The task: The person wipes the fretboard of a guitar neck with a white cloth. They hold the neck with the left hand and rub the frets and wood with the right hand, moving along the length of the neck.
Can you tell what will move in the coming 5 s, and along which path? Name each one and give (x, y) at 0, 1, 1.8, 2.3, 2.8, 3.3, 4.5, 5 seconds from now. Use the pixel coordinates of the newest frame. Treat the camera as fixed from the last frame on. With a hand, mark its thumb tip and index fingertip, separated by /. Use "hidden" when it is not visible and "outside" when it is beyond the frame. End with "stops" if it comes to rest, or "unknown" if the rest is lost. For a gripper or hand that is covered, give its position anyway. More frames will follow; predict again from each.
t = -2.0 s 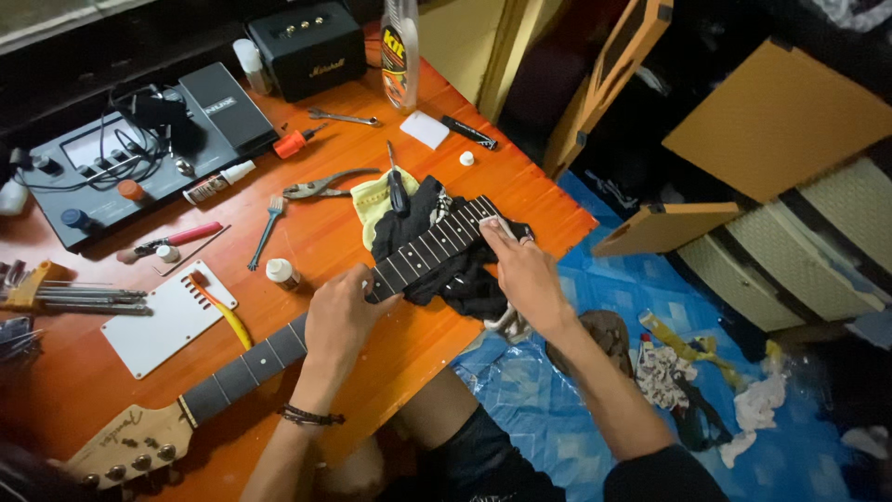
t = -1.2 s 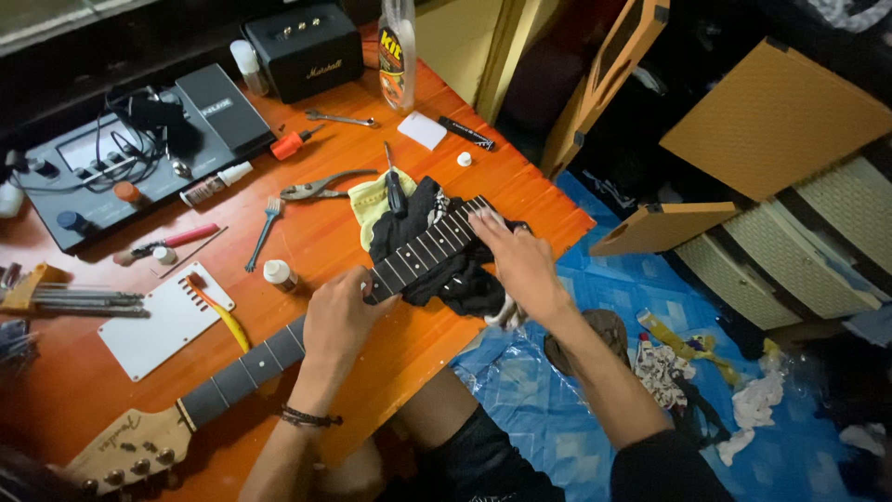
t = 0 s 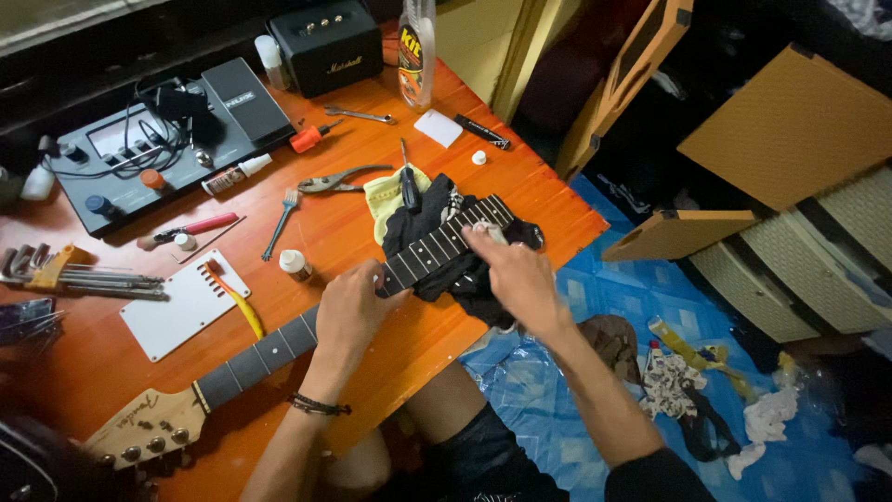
white cloth: (491, 237) (494, 292) (469, 254) (502, 288) (461, 261) (500, 289) stops
right hand: (502, 268)/(467, 233) (476, 270)/(440, 234) (483, 286)/(443, 255) (464, 283)/(423, 256) (476, 291)/(438, 251) (458, 284)/(420, 245) (456, 288)/(423, 257) (457, 288)/(424, 253)

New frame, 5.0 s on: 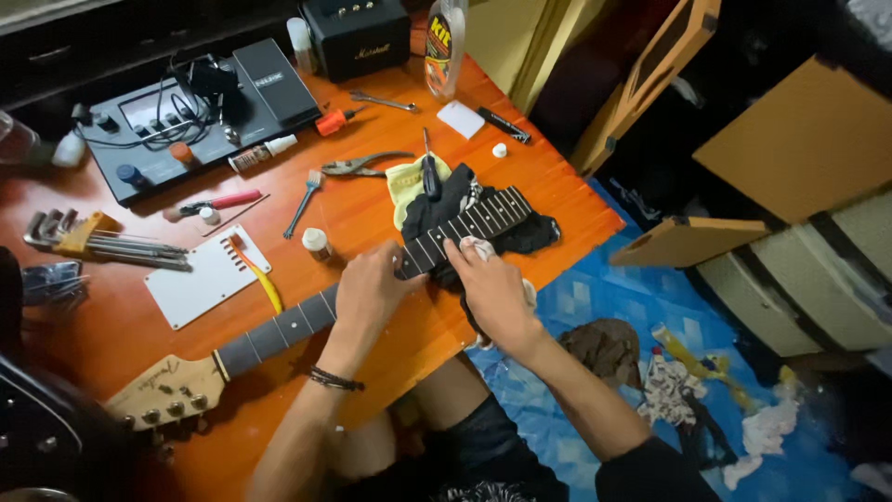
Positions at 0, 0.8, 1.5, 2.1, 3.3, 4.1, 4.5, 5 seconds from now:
white cloth: (513, 283) (508, 287) (507, 298) (502, 305) (502, 309) (511, 305) (513, 314) (517, 307)
right hand: (476, 279)/(446, 242) (478, 279)/(442, 243) (469, 274)/(440, 238) (459, 256)/(433, 227) (508, 259)/(486, 216) (523, 250)/(520, 214) (513, 249)/(515, 214) (511, 253)/(492, 231)

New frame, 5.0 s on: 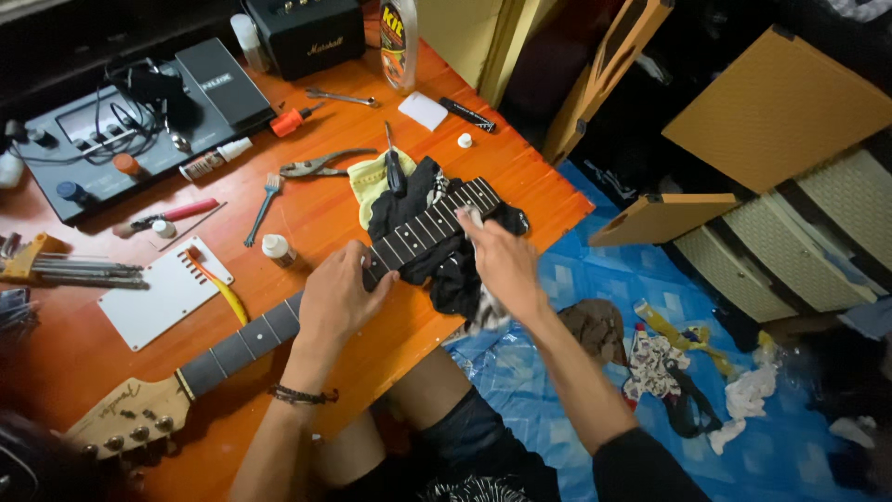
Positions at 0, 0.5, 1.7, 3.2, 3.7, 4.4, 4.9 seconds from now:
white cloth: (489, 296) (494, 293) (497, 290) (504, 286) (521, 274) stops
right hand: (479, 241)/(458, 220) (483, 238)/(454, 216) (489, 246)/(464, 224) (500, 248)/(472, 220) (514, 231)/(482, 206) stops

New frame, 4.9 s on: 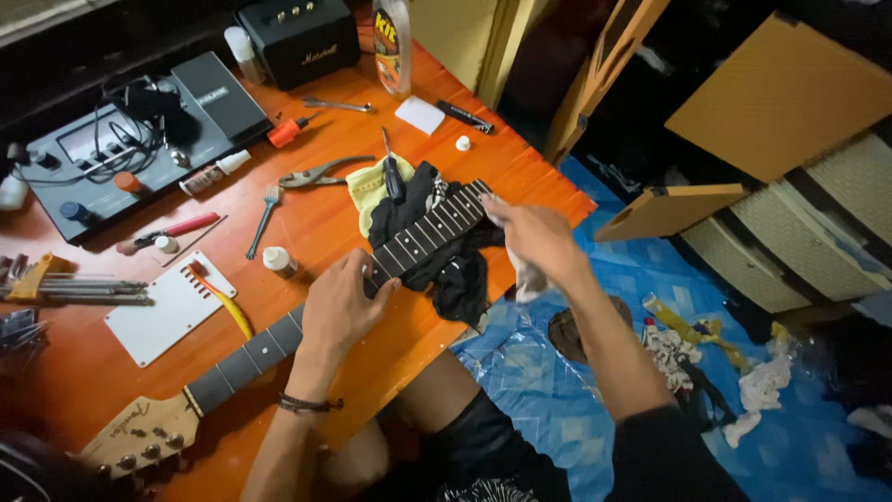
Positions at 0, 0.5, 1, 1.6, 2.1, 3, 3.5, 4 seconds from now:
white cloth: (525, 272) (528, 269) (529, 255) (523, 245) stops
right hand: (514, 229)/(480, 210) (508, 222)/(478, 204) (479, 192)/(485, 193) (474, 195)/(485, 198) (476, 193)/(490, 200) (489, 194)/(493, 193) stops

